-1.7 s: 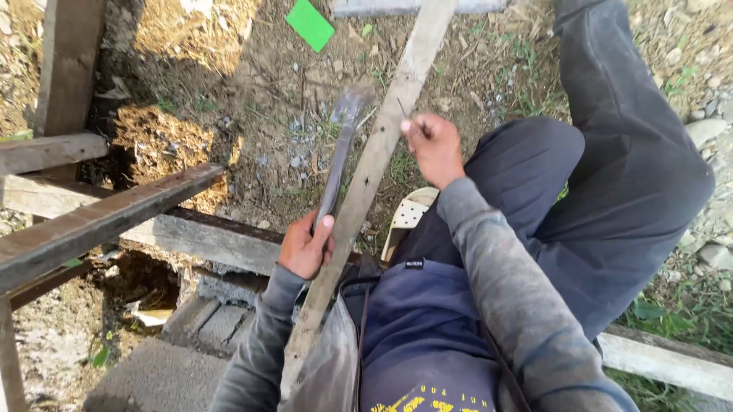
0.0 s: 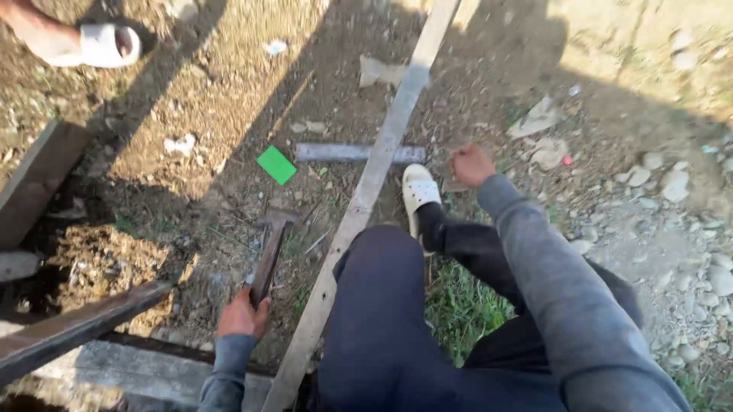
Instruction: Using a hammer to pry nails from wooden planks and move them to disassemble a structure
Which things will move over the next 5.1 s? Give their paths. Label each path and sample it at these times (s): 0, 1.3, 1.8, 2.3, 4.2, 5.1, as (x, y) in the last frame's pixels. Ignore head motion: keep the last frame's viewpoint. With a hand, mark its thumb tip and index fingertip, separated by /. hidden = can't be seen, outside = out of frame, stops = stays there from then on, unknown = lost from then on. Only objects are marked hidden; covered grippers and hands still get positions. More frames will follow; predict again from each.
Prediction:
claw hammer: (270, 250) (302, 226) stops
long wooden plank: (389, 137) (441, 52) (438, 45) (444, 62) (386, 157) (431, 174)
left hand: (267, 302)/(253, 294) (361, 233)/(352, 245) (387, 203)/(352, 222) (392, 244)/(370, 230) (365, 206)/(363, 202) (389, 246)/(375, 236)
right hand: (457, 159)/(451, 162) (432, 23)/(445, 30) (434, 15)/(444, 31) (461, 5)/(434, 28) unknown

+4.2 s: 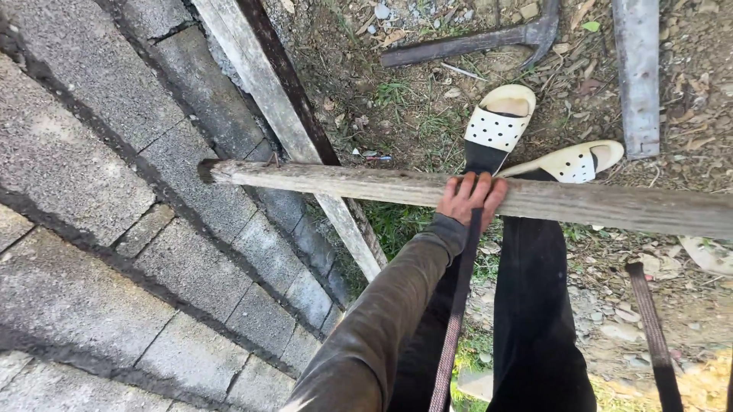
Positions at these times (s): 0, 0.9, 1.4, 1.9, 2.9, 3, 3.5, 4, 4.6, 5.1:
long wooden plank: (573, 204) (561, 225) (523, 216) (530, 211) outside outside outside (442, 188) (378, 148) (420, 119)
left hand: (494, 190)/(501, 179) (459, 210)/(464, 192) (461, 216)/(471, 191) (459, 219)/(464, 188) (636, 319)/(619, 255) (646, 345)/(636, 277) (647, 207)/(646, 151) (502, 172)/(484, 149) (472, 141)/(459, 130) (596, 38)/(568, 38)

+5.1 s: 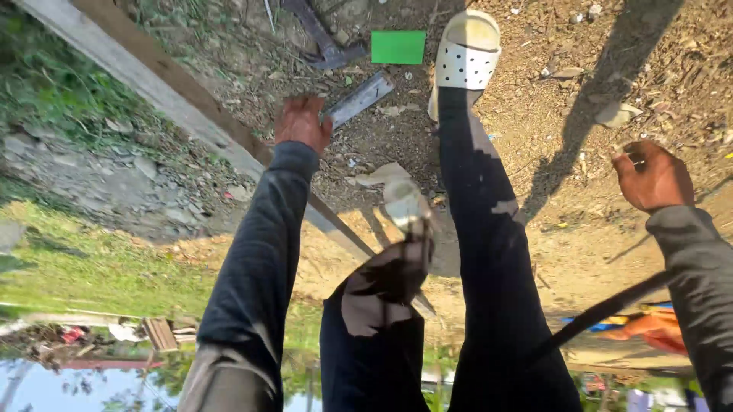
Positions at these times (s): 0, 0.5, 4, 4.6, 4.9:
claw hammer: (317, 32) (365, 45) (312, 48) (339, 6) outside
short wooden block: (355, 101) (355, 101) hidden outside outside
left hand: (326, 117)/(317, 97) (360, 69)/(367, 34) (360, 84)/(349, 57) (380, 16)/(366, 10) outside
right hand: (616, 156)/(626, 149) (468, 53)/(468, 28) unknown

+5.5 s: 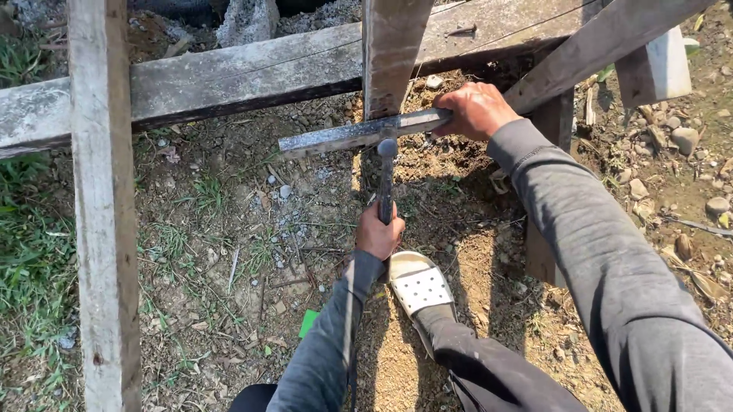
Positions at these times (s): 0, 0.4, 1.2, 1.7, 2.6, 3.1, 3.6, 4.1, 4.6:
claw hammer: (386, 189) (396, 186) (408, 173) (409, 180) (388, 185) (408, 179) (408, 187) (415, 186) (405, 188)
short wooden block: (364, 133) (373, 132) (378, 125) (382, 134) (378, 128) (378, 131) (378, 130) (391, 123) (391, 123)
left hand: (400, 227)/(394, 223) (404, 226)/(399, 219) (404, 214)/(407, 203) (397, 217)/(393, 198) (367, 209)/(368, 194) (401, 225)/(402, 215) (397, 245)/(397, 242) (409, 237)/(411, 236) (412, 255)/(405, 247)
right hand: (436, 133)/(442, 118) (434, 135)/(452, 122) (438, 138)/(441, 117) (440, 136)/(442, 115) (437, 144)/(443, 127) (434, 138)/(437, 116) (429, 135)/(433, 113) (421, 162)/(436, 131) (377, 225)/(384, 228)

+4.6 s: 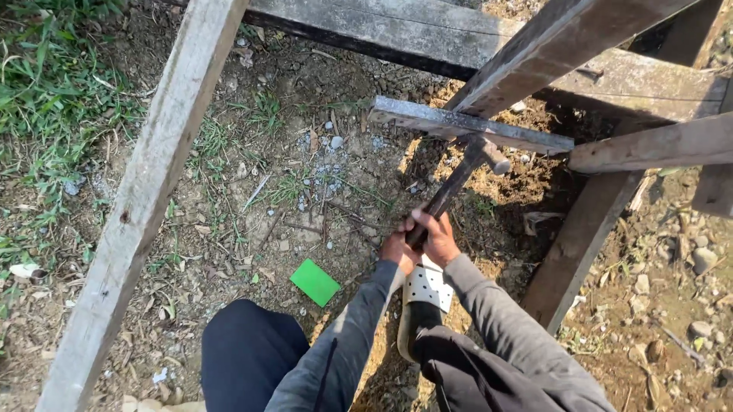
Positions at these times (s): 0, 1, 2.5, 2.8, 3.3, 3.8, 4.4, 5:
claw hammer: (449, 192) (463, 196) (472, 204) (475, 202) (481, 202) (496, 227) (387, 274) (332, 212)
left hand: (424, 254)/(419, 245) (429, 264)/(422, 259) (475, 307)/(470, 306) (491, 322)/(489, 323) (500, 320)/(496, 326) (534, 360)/(512, 339) (423, 358)/(423, 355) (358, 277)/(352, 264)
right hand: (413, 214)/(417, 220) (414, 232)/(422, 240) (439, 248)/(442, 258) (441, 254)/(452, 269) (457, 262)/(464, 275) (497, 274)/(502, 288) (388, 270)/(388, 271) (388, 222)/(392, 222)

